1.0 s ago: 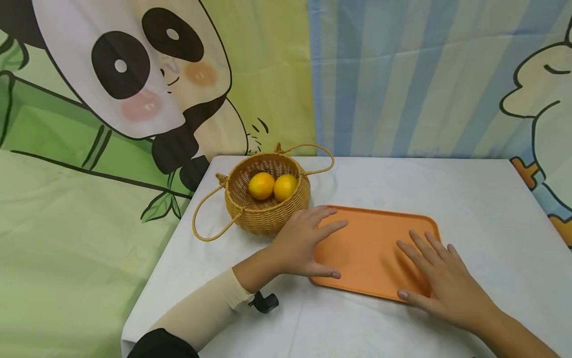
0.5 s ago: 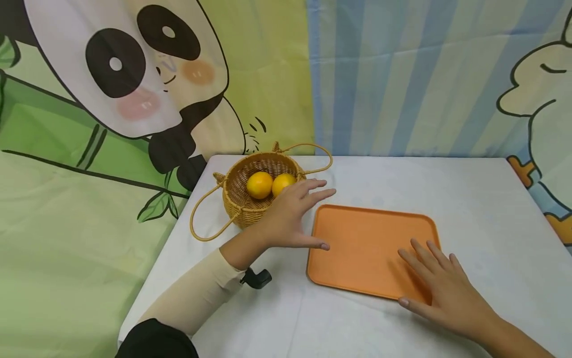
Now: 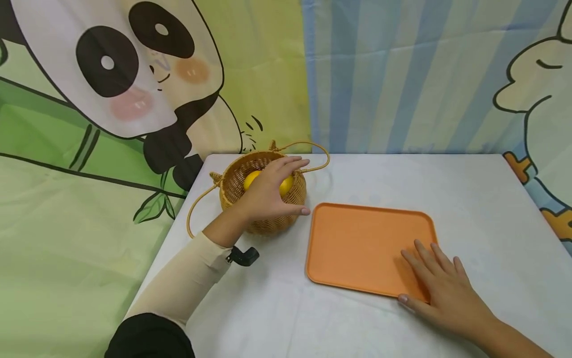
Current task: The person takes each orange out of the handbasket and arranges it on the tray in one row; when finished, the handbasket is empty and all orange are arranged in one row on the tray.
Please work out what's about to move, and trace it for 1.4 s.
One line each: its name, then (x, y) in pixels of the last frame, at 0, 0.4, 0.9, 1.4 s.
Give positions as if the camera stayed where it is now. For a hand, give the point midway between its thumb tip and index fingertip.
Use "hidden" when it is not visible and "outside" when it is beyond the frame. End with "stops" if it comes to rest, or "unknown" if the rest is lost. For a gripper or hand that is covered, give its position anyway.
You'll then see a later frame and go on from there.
left hand: (307, 186) (295, 173) (282, 169) (277, 172)

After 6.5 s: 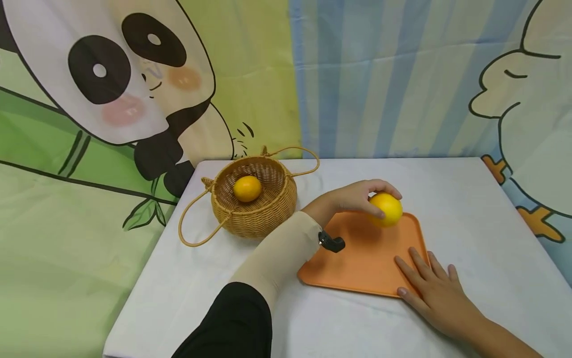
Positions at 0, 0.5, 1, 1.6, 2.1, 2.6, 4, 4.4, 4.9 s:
yellow-orange citrus fruit: (385, 210) (403, 223) (410, 225) stops
left hand: (393, 208) (412, 221) (420, 223) (422, 220) (419, 218) (408, 208) (308, 157) (280, 161) (267, 175)

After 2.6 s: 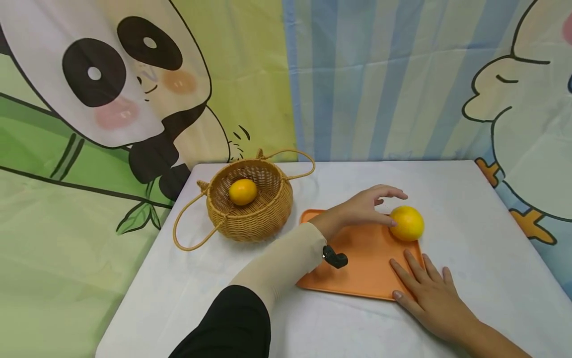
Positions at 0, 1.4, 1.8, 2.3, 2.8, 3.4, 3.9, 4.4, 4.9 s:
smaller orange citrus fruit: (243, 192) (243, 192) (243, 192) (243, 192) (243, 192) (246, 195) (253, 198) (258, 191) (260, 185)
left hand: (402, 211) (303, 160) (275, 164) (262, 177) (260, 188) (257, 191) (259, 197) (264, 189) (263, 184)

